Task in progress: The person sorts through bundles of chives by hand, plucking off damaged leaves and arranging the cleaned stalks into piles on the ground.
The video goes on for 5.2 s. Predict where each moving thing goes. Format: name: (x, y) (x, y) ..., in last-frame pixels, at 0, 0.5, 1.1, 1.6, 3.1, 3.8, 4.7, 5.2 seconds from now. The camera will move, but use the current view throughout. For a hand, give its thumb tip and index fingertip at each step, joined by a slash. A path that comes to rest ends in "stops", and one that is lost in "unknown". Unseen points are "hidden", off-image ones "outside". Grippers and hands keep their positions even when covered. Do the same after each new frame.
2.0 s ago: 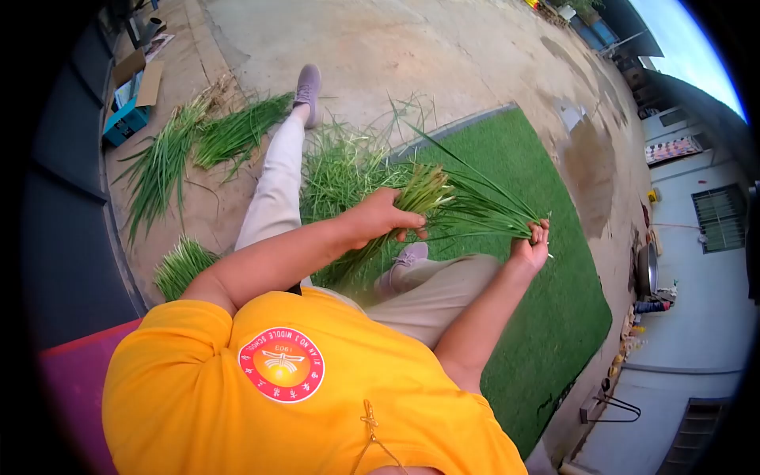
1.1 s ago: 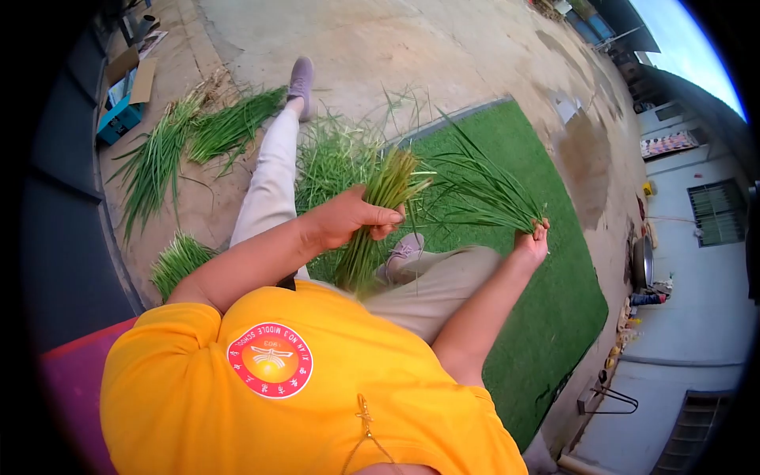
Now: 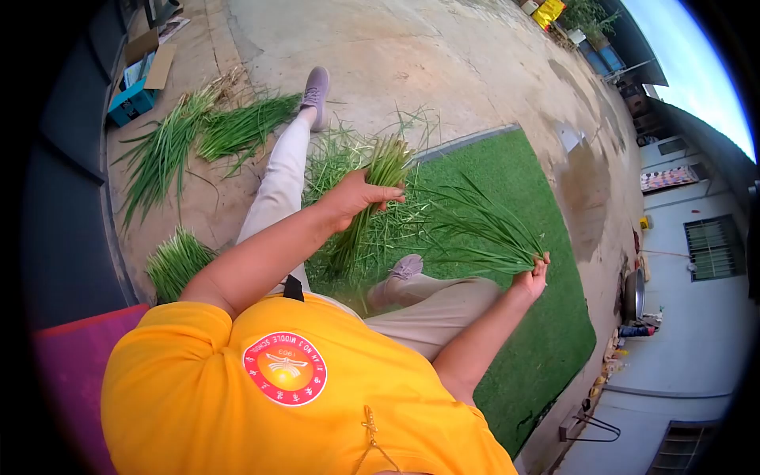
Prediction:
bunch of green chives: (367, 204) (388, 219) (328, 203) (356, 218) (409, 233) stops
left hand: (398, 192)/(399, 185) (421, 212)/(419, 208) (355, 175)/(351, 170) (381, 209)/(382, 202) (434, 235)/(433, 229) (427, 225)/(426, 224) (426, 231)/(433, 220) (424, 237)/(436, 227)

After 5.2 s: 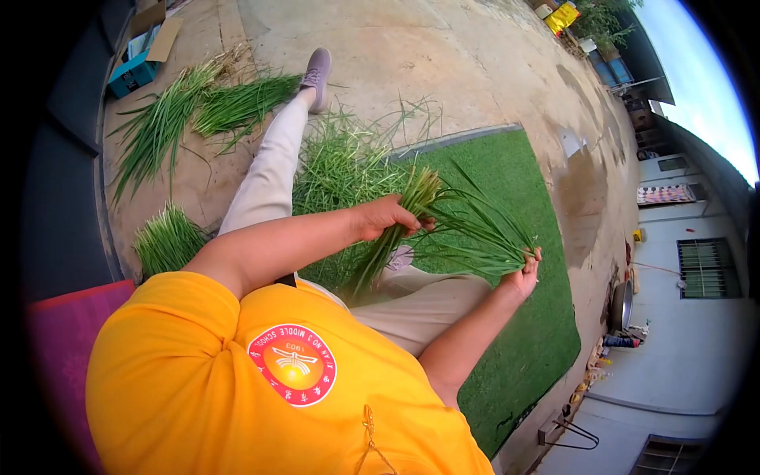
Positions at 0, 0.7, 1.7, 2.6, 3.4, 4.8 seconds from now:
bunch of green chives: (399, 223) (396, 231) (306, 164) (373, 215) (347, 196) (249, 161)
bunch of green chives: (487, 237) (484, 243) (464, 239) (433, 240) (432, 235) (461, 229)
left hand: (418, 227)/(431, 218) (417, 237)/(422, 226) (328, 133)/(331, 130) (399, 208)/(398, 203) (368, 187)/(370, 180) (253, 103)/(248, 100)
right hand: (538, 254)/(542, 248) (540, 256)/(544, 252) (545, 228)/(537, 216) (454, 194)/(455, 195) (451, 189)/(448, 191) (524, 224)/(518, 218)

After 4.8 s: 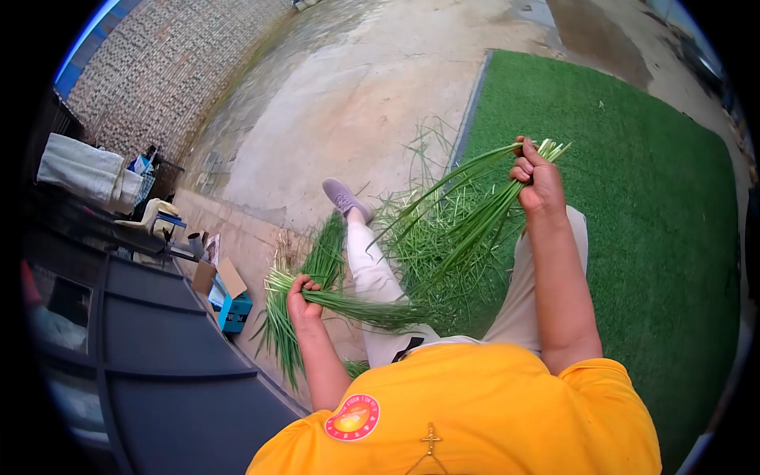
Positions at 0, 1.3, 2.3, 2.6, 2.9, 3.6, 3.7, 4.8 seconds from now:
bunch of green chives: (338, 303) (403, 277) (411, 286) (412, 285) (397, 280) (382, 271) (378, 262) (408, 248)
bunch of green chives: (493, 204) (483, 230) (484, 228) (485, 226) (496, 216) (463, 248) (454, 257) (464, 244)
left hand: (304, 274)/(301, 275) (414, 265)/(422, 256) (427, 273)/(433, 263) (425, 276)/(429, 264) (412, 279)/(417, 268) (363, 243)/(371, 228) (357, 234)/(364, 218) (418, 237)/(421, 225)
right hand: (528, 139)/(520, 141) (506, 153)/(500, 156) (506, 154)/(498, 158) (504, 155)/(497, 160) (527, 144)/(520, 149) (434, 200)/(435, 203) (416, 228)/(418, 226) (427, 213)/(431, 211)

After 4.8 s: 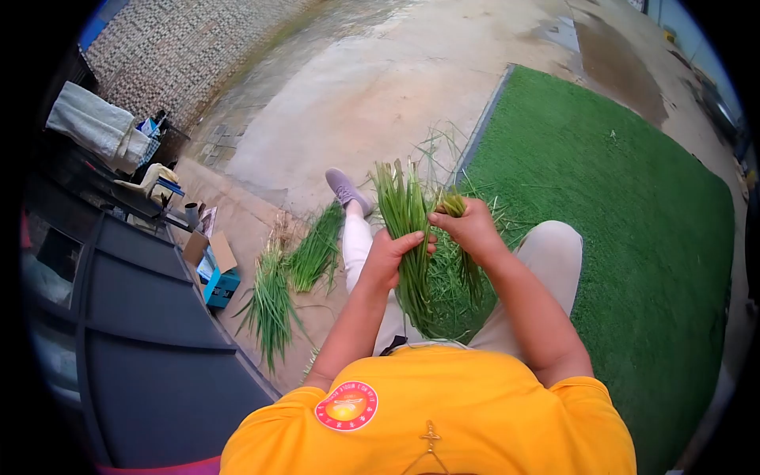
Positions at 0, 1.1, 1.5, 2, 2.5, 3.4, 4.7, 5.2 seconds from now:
bunch of green chives: (410, 243) (368, 219) (363, 207) (427, 236) (418, 234) (392, 243) (394, 241) (349, 244)
bunch of green chives: (464, 247) (472, 249) (479, 241) (469, 246) (469, 245) (503, 224) (461, 246) (487, 221)
left hand: (421, 234)/(425, 224) (358, 192)/(368, 190) (364, 188)/(368, 182) (450, 226)/(442, 221) (439, 233)/(434, 228) (408, 237)/(409, 236) (413, 246)/(410, 242) (365, 237)/(365, 233)
right hand: (433, 212)/(437, 210) (441, 229)/(446, 227) (453, 217)/(460, 216) (458, 204)/(459, 207) (452, 204)/(455, 205) (492, 176)/(496, 175) (436, 211)/(441, 219) (476, 201)/(475, 189)

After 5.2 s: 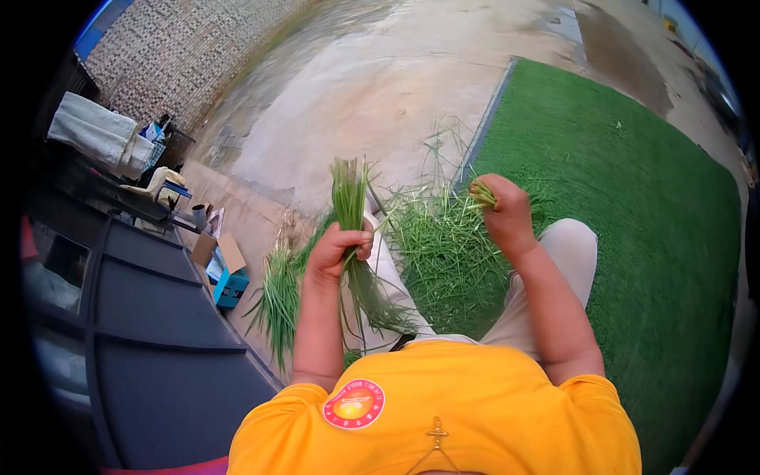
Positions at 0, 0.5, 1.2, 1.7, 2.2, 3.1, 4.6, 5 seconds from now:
bunch of green chives: (354, 243) (392, 238) (320, 296) (344, 261) (384, 241) (390, 242) (343, 250) (392, 252)
bunch of green chives: (493, 217) (471, 240) (516, 194) (479, 215) (465, 225) (468, 220) (476, 213) (441, 241)
left hand: (370, 236)/(370, 232) (409, 229)/(408, 227) (315, 268)/(315, 268) (351, 242)/(352, 238) (394, 229)/(404, 220) (404, 232)/(403, 226) (348, 230)/(344, 223) (404, 238)/(403, 236)
right hand: (481, 197)/(479, 186) (446, 205)/(444, 199) (574, 146)/(564, 145) (484, 142)/(474, 149) (460, 156)/(448, 163) (450, 181)/(452, 179) (453, 201)/(456, 199) (419, 203)/(418, 205)

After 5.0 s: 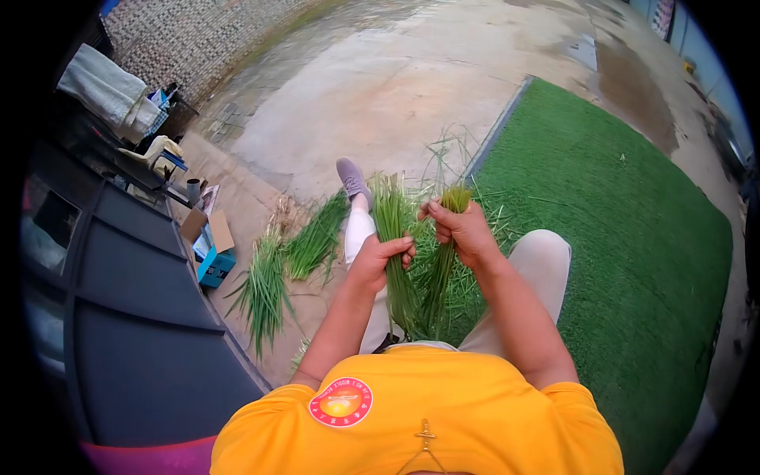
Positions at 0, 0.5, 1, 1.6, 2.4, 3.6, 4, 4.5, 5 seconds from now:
bunch of green chives: (395, 252) (332, 266) (394, 245) (354, 259) (382, 253) (426, 261) (408, 260) (398, 259) (376, 257)
bunch of green chives: (446, 247) (532, 196) (462, 234) (521, 192) (474, 233) (480, 228) (474, 232) (471, 234) (485, 238)
left hand: (409, 240)/(408, 238) (333, 241)/(333, 237) (407, 241)/(409, 236) (363, 245)/(365, 241) (392, 237)/(395, 233) (444, 261)/(444, 260) (418, 260)/(428, 261) (409, 246)/(417, 244) (394, 248)/(393, 247)
right hand: (431, 207)/(428, 209) (600, 172)/(588, 167) (451, 185)/(447, 183) (576, 161)/(562, 156) (504, 169)/(494, 175) (505, 175)/(495, 180) (469, 178)/(467, 182) (458, 195)/(459, 195) (470, 193)/(474, 184)

